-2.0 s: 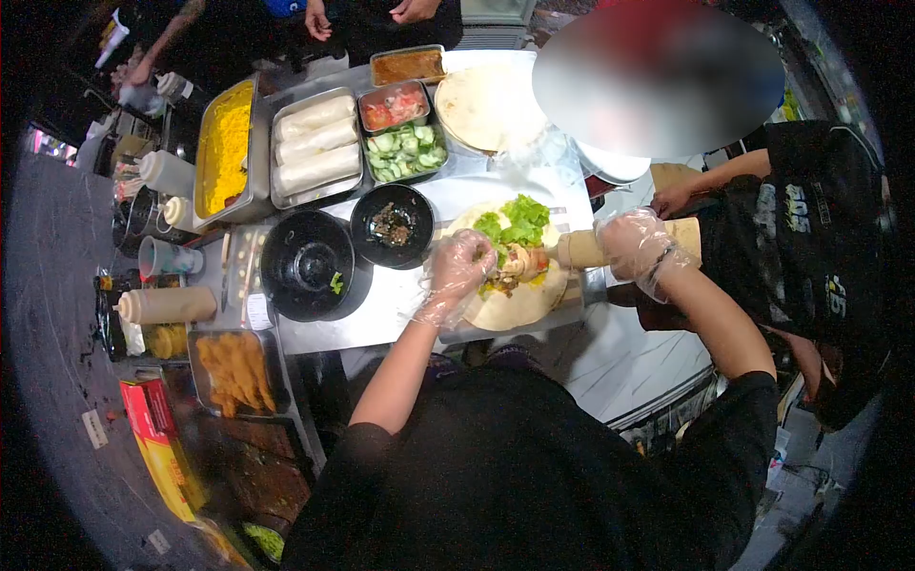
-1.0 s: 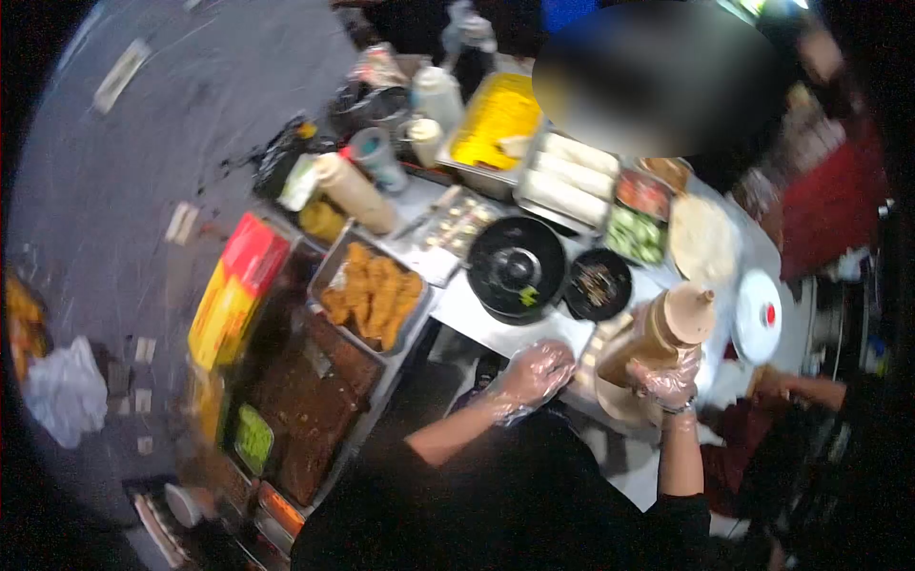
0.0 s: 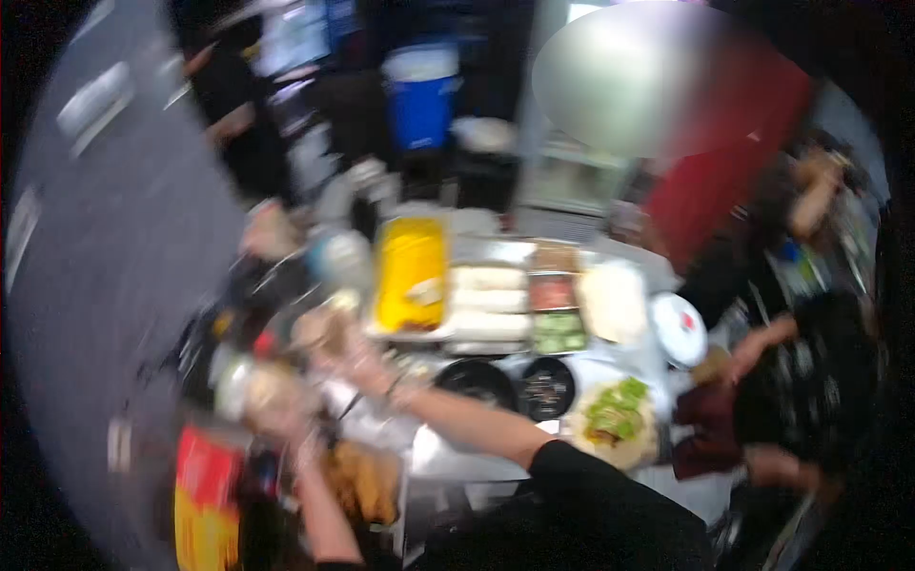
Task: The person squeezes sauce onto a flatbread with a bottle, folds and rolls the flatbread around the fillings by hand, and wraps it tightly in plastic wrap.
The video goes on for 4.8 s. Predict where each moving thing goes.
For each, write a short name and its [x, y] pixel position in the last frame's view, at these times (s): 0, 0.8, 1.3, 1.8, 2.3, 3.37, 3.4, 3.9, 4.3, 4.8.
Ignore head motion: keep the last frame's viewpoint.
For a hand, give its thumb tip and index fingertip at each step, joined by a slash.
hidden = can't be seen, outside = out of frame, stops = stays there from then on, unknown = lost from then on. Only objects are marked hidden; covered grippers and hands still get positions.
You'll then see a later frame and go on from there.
beige sauce squeeze bottle: [277, 398] [674, 422] [706, 427] [707, 415] [685, 414] [643, 477] [636, 474] [281, 395] [288, 384] [309, 387]
left hand: [310, 397]/[283, 387] [585, 453]/[571, 416] [561, 465]/[553, 445] [553, 463]/[545, 443] [543, 470]/[538, 449] [523, 487]/[518, 463] [520, 489]/[515, 464] [306, 384]/[264, 374] [285, 362]/[245, 362] [603, 406]/[601, 388]
right hand: [318, 359]/[327, 313] [677, 446]/[686, 413] [698, 432]/[699, 413] [699, 416]/[694, 407] [669, 418]/[668, 411] [627, 488]/[646, 453] [616, 488]/[636, 453] [406, 489]/[399, 447] [624, 407]/[636, 385] [628, 401]/[624, 374]

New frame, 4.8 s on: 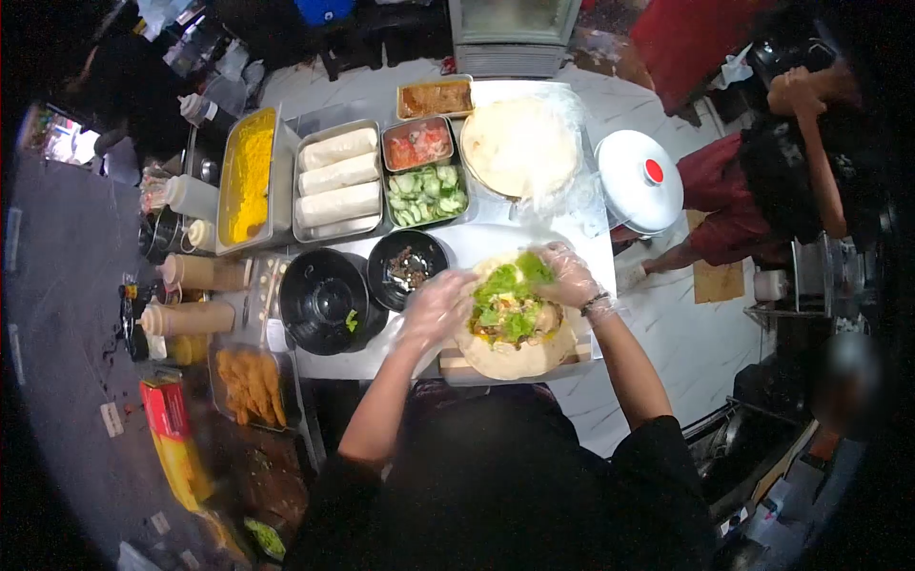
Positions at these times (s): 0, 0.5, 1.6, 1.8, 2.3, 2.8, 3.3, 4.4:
green lettuce leaves: [513, 288] [518, 297] [525, 315] [541, 317] [537, 321] [523, 331] stops
left hand: [471, 301]/[472, 274] [500, 288]/[501, 271] [536, 342]/[544, 300] [527, 337]/[544, 304] [529, 341]/[543, 304] [526, 320]/[527, 309] [521, 339]/[522, 301] [528, 359]/[531, 287]
right hand: [535, 287]/[532, 247] [543, 286]/[531, 268] [538, 329]/[534, 307] [564, 319]/[558, 292] [560, 288]/[553, 277] [528, 325]/[528, 294] [538, 349]/[533, 290] [526, 353]/[527, 292]

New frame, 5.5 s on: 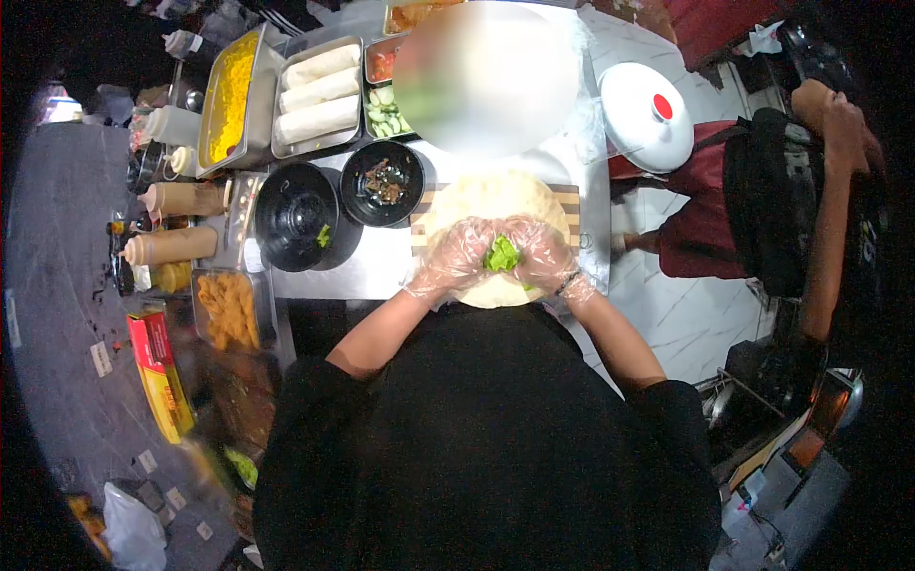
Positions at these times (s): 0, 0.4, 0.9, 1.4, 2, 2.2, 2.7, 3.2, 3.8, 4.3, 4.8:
green lettuce leaves: [502, 254] [503, 250] [499, 249] [515, 252] [508, 246] [490, 245] [504, 257] [494, 249] [495, 233] [489, 237] [500, 240]
left hand: [501, 254]/[511, 224] [497, 269]/[499, 210] [501, 266]/[494, 214] [498, 262]/[507, 224] [490, 245]/[495, 231] [478, 236]/[482, 216] [494, 276]/[497, 211] [492, 286]/[487, 207] [486, 233]/[485, 212] [498, 252]/[477, 204] [497, 246]/[478, 189]
right hand: [500, 260]/[497, 228] [504, 267]/[502, 218] [503, 257]/[504, 218] [527, 289]/[534, 272] [528, 266]/[527, 252] [503, 247]/[497, 230] [510, 275]/[506, 214] [496, 266]/[500, 211] [484, 252]/[485, 225] [494, 252]/[498, 219] [514, 255]/[526, 218]

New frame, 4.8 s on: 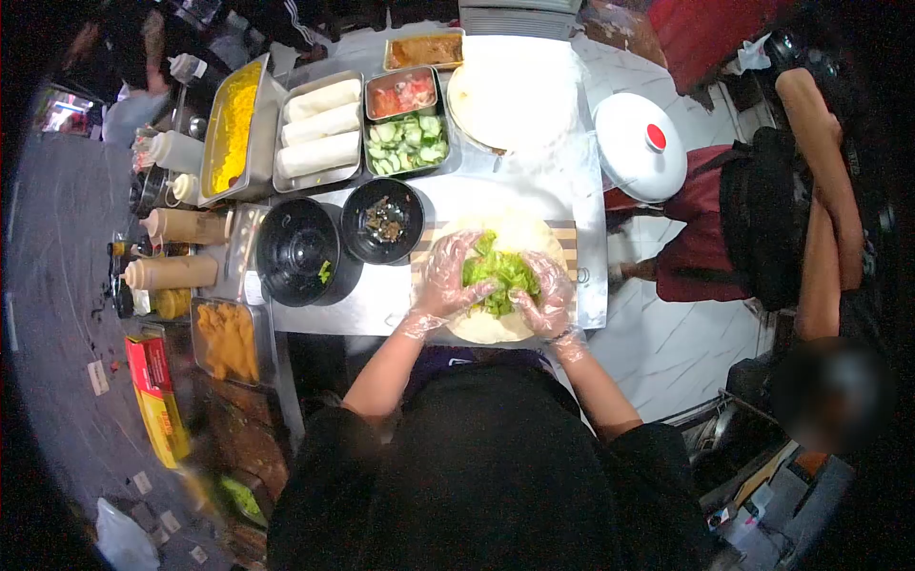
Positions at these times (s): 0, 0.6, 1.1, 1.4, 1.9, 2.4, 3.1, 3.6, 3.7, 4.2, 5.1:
left hand: [496, 282]/[477, 226] [499, 282]/[497, 234] [552, 324]/[529, 298] [539, 311]/[530, 316] [444, 328]/[462, 333] [310, 316]/[308, 284] [454, 349]/[454, 320] [479, 336]/[485, 321] [482, 333]/[486, 320] [485, 333]/[491, 312] [438, 298]/[420, 271]
right hand: [513, 291]/[524, 254] [515, 280]/[516, 255] [553, 219]/[603, 184] [535, 214]/[567, 171] [484, 236]/[482, 219] [374, 388]/[377, 376] [514, 354]/[516, 335] [523, 331]/[519, 317] [524, 331]/[521, 318] [558, 310]/[576, 288] [542, 293]/[553, 265]

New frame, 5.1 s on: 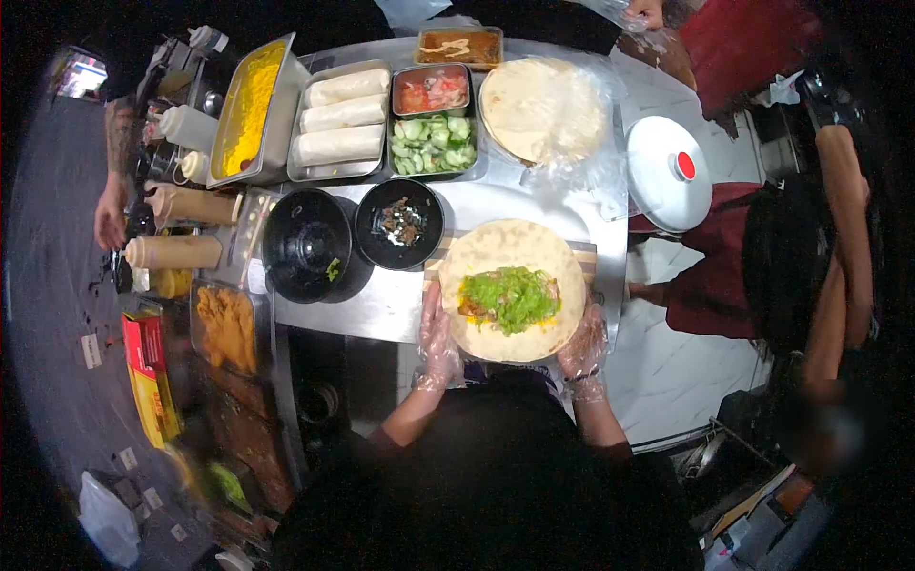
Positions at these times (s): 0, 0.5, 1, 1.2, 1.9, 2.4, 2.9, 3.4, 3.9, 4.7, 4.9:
left hand: [450, 311]/[433, 280] [452, 298]/[447, 280] [456, 305]/[476, 281] [452, 307]/[466, 288] [478, 329]/[495, 286] [476, 327]/[469, 318] [485, 311]/[473, 308] [485, 300]/[488, 285] [498, 315]/[487, 300] [499, 301]/[499, 288] [497, 308]/[501, 293]
right hand: [555, 315]/[569, 287] [572, 299]/[573, 273] [564, 333]/[567, 273] [554, 338]/[566, 281] [542, 322]/[552, 277] [539, 326]/[545, 285] [539, 325]/[548, 316] [541, 309]/[548, 297] [537, 308]/[547, 297] [539, 296]/[535, 273] [539, 301]/[538, 271]

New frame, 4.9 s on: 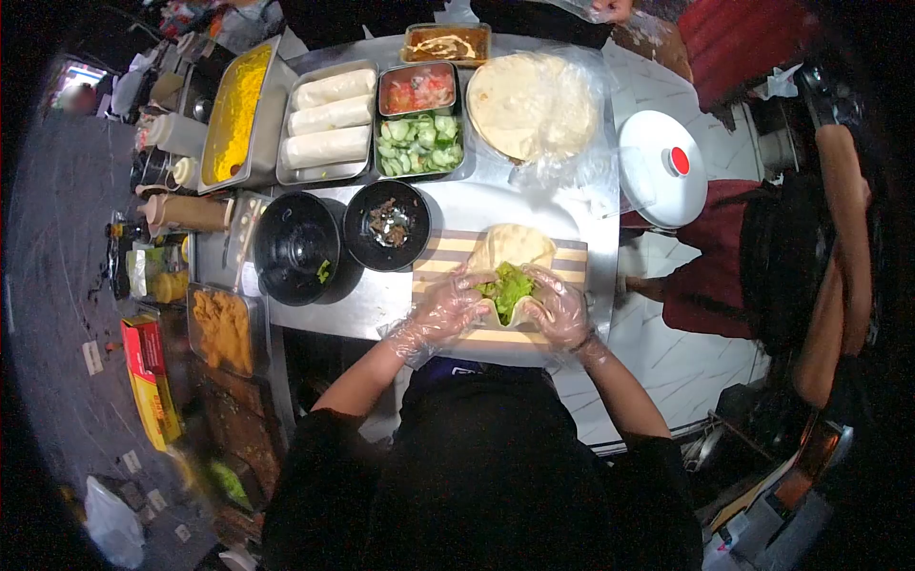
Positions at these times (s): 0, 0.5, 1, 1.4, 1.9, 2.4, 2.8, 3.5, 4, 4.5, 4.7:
right hand: [527, 301]/[526, 271] [521, 309]/[514, 293] [520, 297]/[524, 282] [521, 304]/[523, 288] [522, 303]/[522, 287] [525, 307]/[526, 292] [521, 305]/[526, 287] [520, 323]/[526, 299] [518, 304]/[519, 291] [521, 304]/[520, 289] [518, 301]/[514, 283]

